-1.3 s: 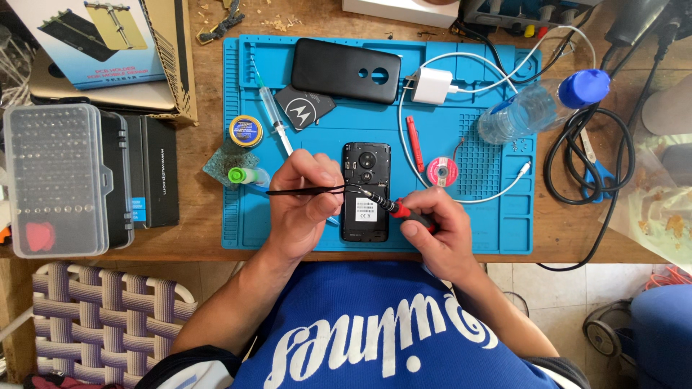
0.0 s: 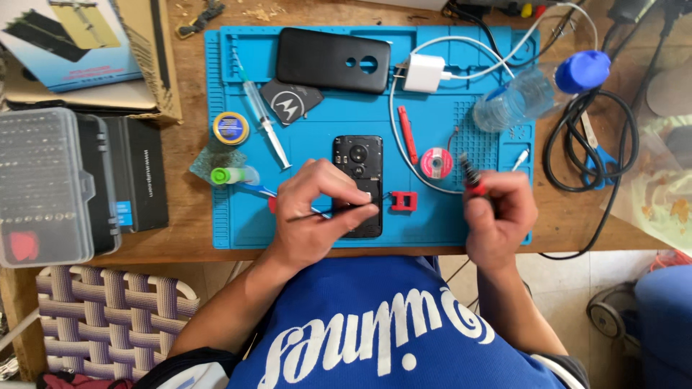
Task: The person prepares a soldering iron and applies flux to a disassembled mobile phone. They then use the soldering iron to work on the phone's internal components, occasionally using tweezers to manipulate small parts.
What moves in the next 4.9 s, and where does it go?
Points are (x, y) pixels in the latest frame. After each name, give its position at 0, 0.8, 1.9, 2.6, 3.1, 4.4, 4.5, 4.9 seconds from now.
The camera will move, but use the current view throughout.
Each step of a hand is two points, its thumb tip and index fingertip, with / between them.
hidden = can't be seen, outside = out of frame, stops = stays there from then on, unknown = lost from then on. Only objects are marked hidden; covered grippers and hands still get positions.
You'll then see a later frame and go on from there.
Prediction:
black tweezers: (330, 213) (369, 218) (371, 210) (368, 217) (346, 214) (372, 200) (372, 199) (367, 196)
red and black precision screwdriver: (475, 186) (477, 177) (478, 187) (491, 180) (486, 180) (478, 179) (477, 189) (456, 175)
left hand: (380, 209)/(365, 201) (402, 209)/(397, 207) (403, 206)/(397, 201) (401, 208)/(398, 204) (390, 212)/(375, 216) (376, 226)/(349, 238) (375, 225)/(350, 237) (371, 226)/(346, 237)
right hand: (474, 201)/(477, 189) (478, 190)/(475, 174) (474, 199)/(490, 175) (488, 198)/(507, 183) (497, 194)/(506, 182) (489, 199)/(489, 169) (489, 196)/(484, 179) (469, 177)/(458, 165)

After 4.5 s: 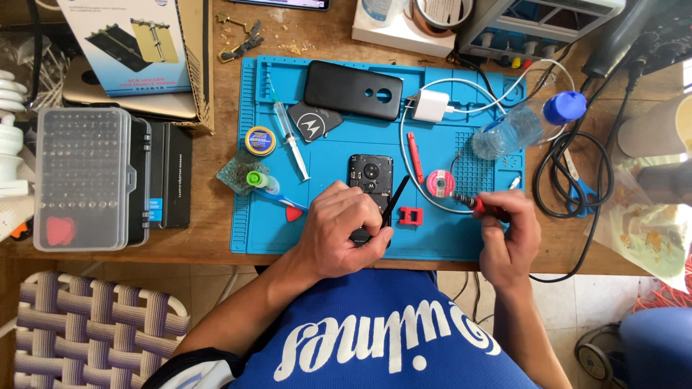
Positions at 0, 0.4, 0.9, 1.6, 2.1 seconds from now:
red and black precision screwdriver: (478, 205) (460, 192) (464, 183) (453, 192) (464, 186)
left hand: (395, 225)/(371, 235) (390, 225)/(367, 235) (394, 224)/(370, 235) (396, 222)/(395, 226) (401, 225)/(400, 229)
right hand: (489, 211)/(484, 196) (471, 195)/(462, 183) (473, 193)/(468, 177) (471, 197)/(450, 183) (466, 197)/(460, 178)

